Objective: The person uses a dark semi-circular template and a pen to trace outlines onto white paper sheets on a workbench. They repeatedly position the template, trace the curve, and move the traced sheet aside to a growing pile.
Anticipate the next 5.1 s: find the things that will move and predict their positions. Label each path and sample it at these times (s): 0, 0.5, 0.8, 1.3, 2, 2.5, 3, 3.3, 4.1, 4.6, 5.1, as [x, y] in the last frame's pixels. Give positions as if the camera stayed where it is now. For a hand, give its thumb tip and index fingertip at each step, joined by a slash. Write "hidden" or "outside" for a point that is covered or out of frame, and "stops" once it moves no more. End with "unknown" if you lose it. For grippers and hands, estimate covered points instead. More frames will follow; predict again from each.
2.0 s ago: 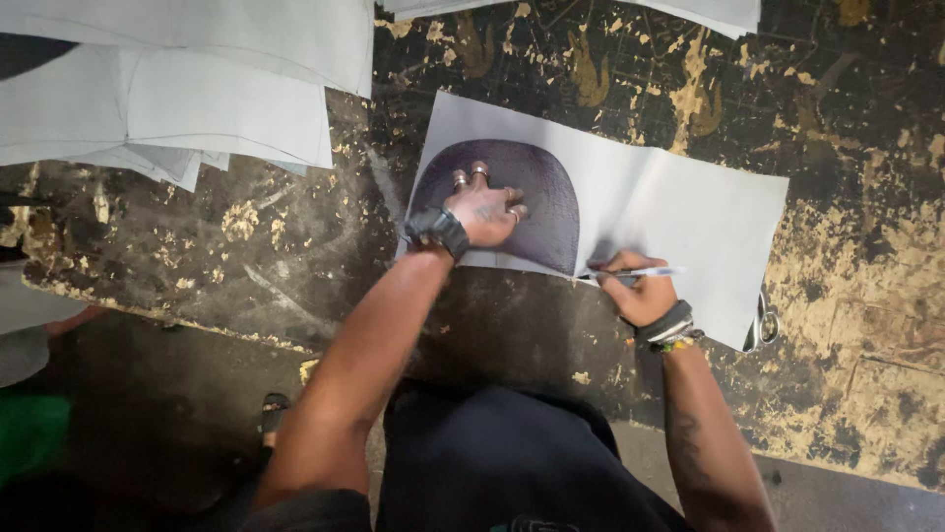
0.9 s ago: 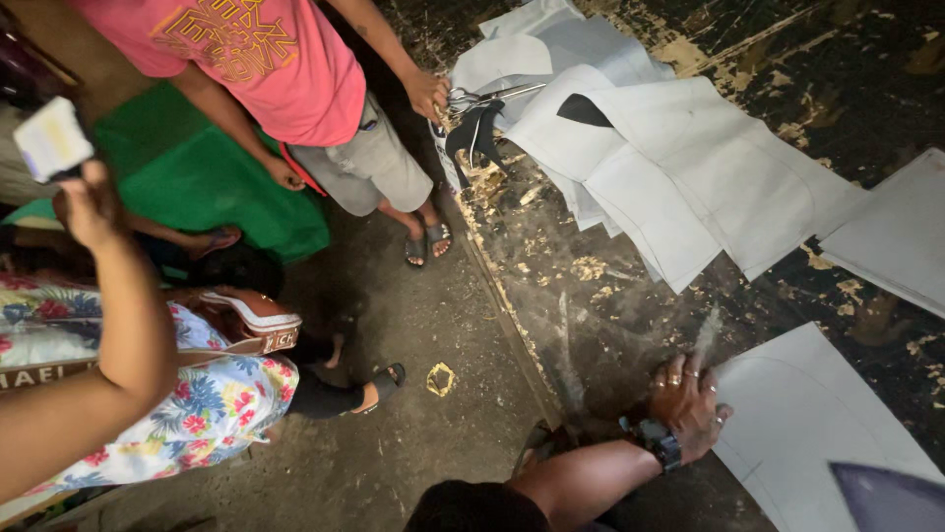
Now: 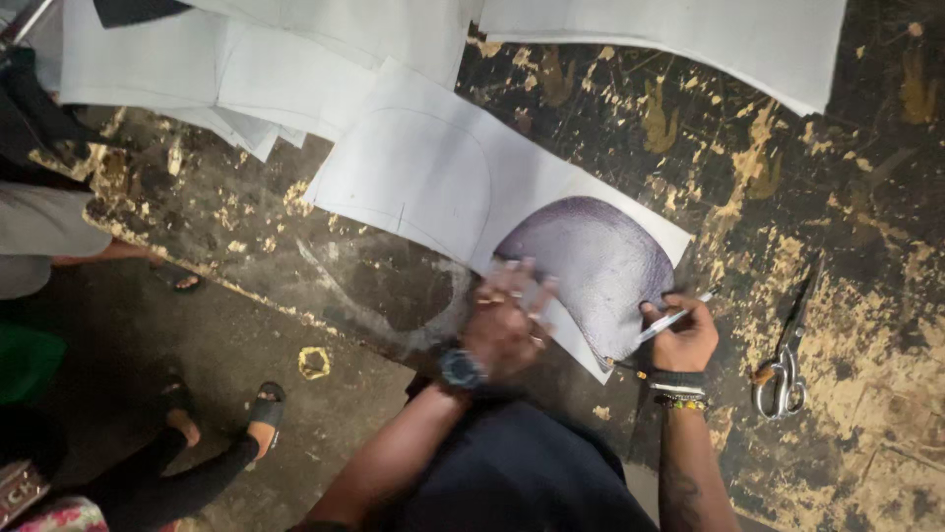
dark semi-circular template: [588, 273] [574, 272] [573, 270] [571, 271] [576, 278] [583, 271] [584, 276] [566, 277] [578, 274] stops
pen: [667, 321] [657, 311] [656, 311] [654, 319] [717, 312] [538, 242] [531, 243] [600, 215] [596, 429] [578, 342] [546, 315]
left hand: [547, 317]/[548, 270] [582, 335]/[572, 270] [580, 336]/[569, 271] [582, 338]/[570, 276] [585, 344]/[573, 279] [584, 343]/[568, 279] [585, 343]/[572, 285] [582, 343]/[572, 278] [590, 339]/[577, 275] [598, 281]/[588, 279] [602, 263]/[569, 275]
right hand: [646, 306]/[667, 299] [631, 308]/[647, 295] [633, 305]/[649, 290] [634, 310]/[652, 295] [697, 288]/[700, 272] [516, 249]/[520, 247] [510, 246]/[516, 246] [569, 208]/[575, 211] [582, 408]/[590, 407] [547, 327]/[552, 313] [519, 299]/[521, 288]

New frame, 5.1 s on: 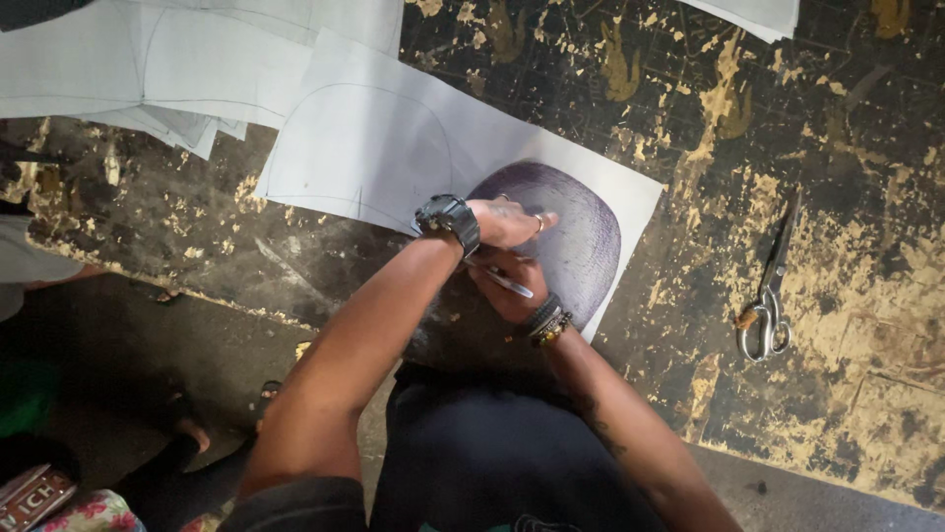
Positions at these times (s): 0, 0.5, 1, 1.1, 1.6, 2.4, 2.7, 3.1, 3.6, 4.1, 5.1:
dark semi-circular template: [543, 236] [541, 230] [518, 273] [511, 323] [521, 331] stops
pen: [505, 281] [597, 313] [712, 338] [692, 327] [664, 324] [667, 323] [660, 322] [654, 336] [655, 325] stops
white sheet with traced outlines: [458, 174] [458, 174] [458, 174] [458, 174] [461, 177] outside outside outside outside outside outside
left hand: [554, 218]/[528, 237] [540, 223]/[538, 223] [546, 326]/[518, 275] [541, 363]/[499, 349] [327, 156]/[242, 126] outside [243, 32]/outside [174, 24]/[80, 4] [162, 26]/[146, 18] outside [257, 38]/[223, 19]
right hand: [476, 269]/[476, 258] [570, 309]/[570, 295] [698, 320]/[695, 313] [680, 311]/[680, 299] [647, 310]/[662, 296] [647, 308]/[661, 298] [641, 311]/[655, 301] [634, 324]/[649, 314] [655, 309]/[667, 305] [658, 302]/[670, 298] [654, 301]/[663, 298]

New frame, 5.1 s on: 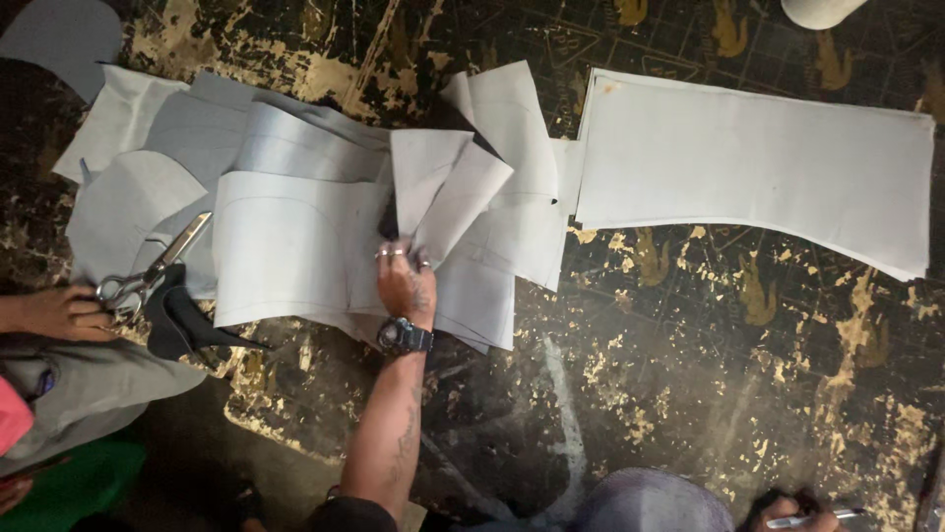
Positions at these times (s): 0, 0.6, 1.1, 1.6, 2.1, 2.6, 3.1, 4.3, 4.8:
pen: [812, 519] [813, 527] [805, 525] [806, 513] [800, 500] [790, 509] [786, 511] [809, 514] [836, 502]
white sheet with traced outlines: [443, 185] [454, 193] [345, 162] [349, 175] [378, 145] [354, 161] [344, 170] [379, 219] [405, 214]
left hand: [424, 249]/[403, 238] [414, 244]/[410, 238] [273, 195]/[244, 181] [473, 271]/[450, 230] [240, 196]/[235, 215] [480, 218]/[465, 173] [478, 223]/[480, 214] [396, 265]/[370, 242] [274, 216]/[257, 231]
right hand: [807, 485]/[819, 482] [813, 494]/[824, 492] [806, 497]/[841, 501] [797, 491]/[806, 506] [785, 486]/[796, 487] [777, 491]/[790, 500] [768, 497]/[779, 499] [791, 488]/[814, 496] [799, 462]/[835, 472]

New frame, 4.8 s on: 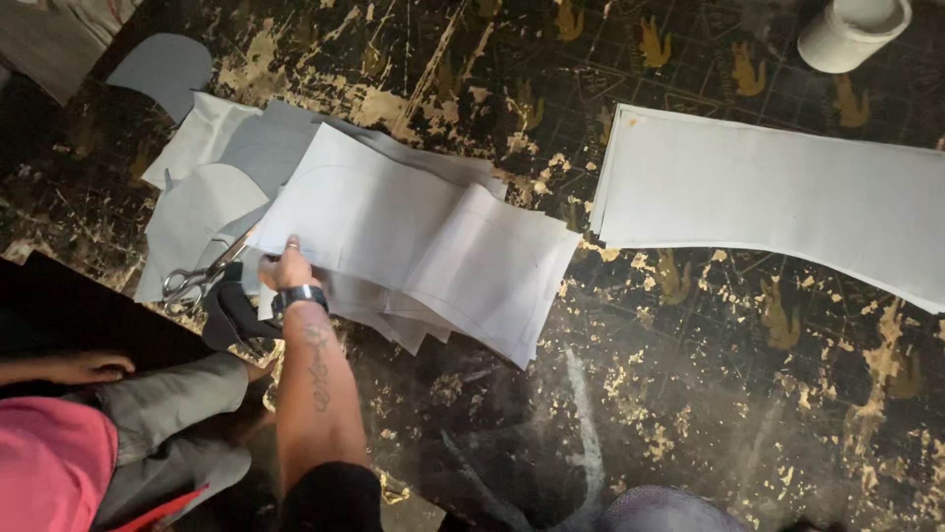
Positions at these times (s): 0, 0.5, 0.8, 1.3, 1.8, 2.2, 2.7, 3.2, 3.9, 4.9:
dark semi-circular template: [667, 511] [667, 511] [667, 511] [667, 511] [667, 511] [667, 511] [667, 511] [667, 511] [606, 455] [552, 371]
pen: [849, 525] [840, 514] [845, 496] [863, 502] [868, 484] [813, 498] [810, 479] [789, 468] [701, 450] [746, 375]
white sheet with traced outlines: [413, 241] [393, 250] [375, 256] stops
stack of white sheets: [775, 192] [775, 192] [775, 192] [808, 119] outside outside outside [833, 238] [770, 212] [770, 212]
white sheet with stained corners: [775, 192] [775, 192] [775, 192] [821, 120] outside outside outside [845, 253] [607, 322] [537, 355]
left hand: [290, 239]/[271, 254] [377, 265]/[329, 253] [573, 258]/[548, 227] [589, 162]/[565, 160] outside unknown
right hand: [809, 484]/[845, 494] [815, 478]/[863, 491] [827, 476]/[851, 483] [841, 486]/[866, 484] [844, 476]/[873, 470] [818, 485]/[844, 483] [788, 461]/[808, 453] [763, 457]/[778, 446] [657, 468]/[689, 436] [699, 373]/[748, 356]

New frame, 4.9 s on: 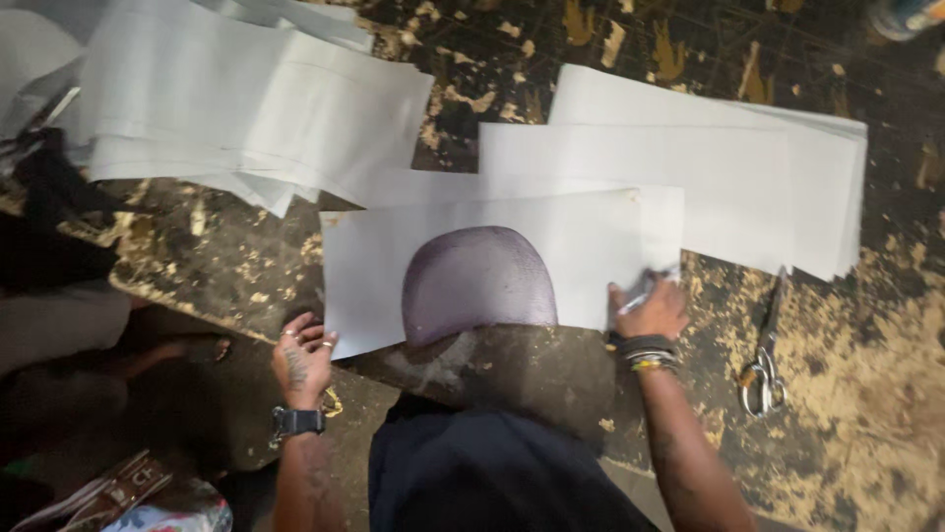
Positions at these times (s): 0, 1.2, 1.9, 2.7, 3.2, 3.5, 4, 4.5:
dark semi-circular template: [478, 284] [450, 304] [422, 297] [423, 296] [421, 296] [422, 295] [428, 287] [427, 289]
pen: [650, 290] [566, 313] [495, 320] [500, 317] [502, 315] [537, 296] [369, 328] [360, 325]
white sheet with stained corners: [481, 263] [504, 283] stops
left hand: [335, 334]/[312, 313] [484, 340]/[458, 300] [451, 341]/[402, 298] [455, 339]/[406, 298] [456, 337]/[412, 298] [457, 337]/[411, 298] [449, 338]/[414, 309] [445, 342]/[415, 307]
right hand: [613, 288]/[653, 274] [548, 336]/[564, 312] [481, 348]/[479, 312] [482, 344]/[482, 308] [502, 326]/[484, 311] [523, 298]/[512, 283] [356, 347]/[359, 344] [347, 347]/[349, 344]

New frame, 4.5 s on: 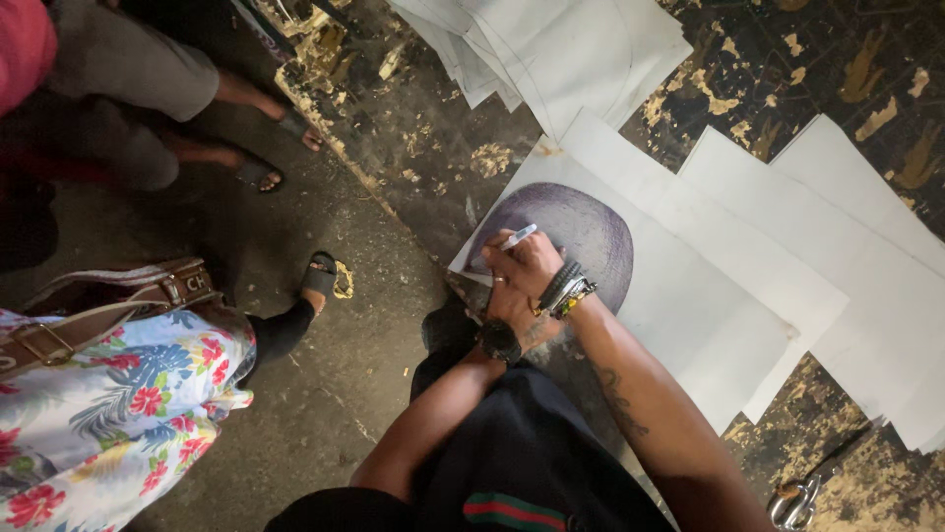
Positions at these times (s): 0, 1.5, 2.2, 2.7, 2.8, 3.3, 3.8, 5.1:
dark semi-circular template: [558, 245] [559, 251] [574, 252] [572, 249] [577, 249] [588, 275] [680, 364] [680, 346]
pen: [511, 241] [612, 401] [528, 290] [609, 314] [641, 333] [722, 392] [724, 437] [721, 446]
left hand: [565, 305]/[562, 258] [578, 300]/[565, 246] [533, 250]/[570, 242] [535, 236]/[572, 239] [538, 235]/[576, 240] [568, 315]/[595, 270] [598, 281]/[576, 234] [673, 402]/[694, 355]
right hand: [489, 252]/[488, 250] [586, 386]/[590, 382] [509, 292]/[508, 280] [585, 311]/[588, 303] [618, 333]/[621, 326] [710, 385]/[712, 367] [674, 410]/[727, 416] [695, 432]/[719, 424]

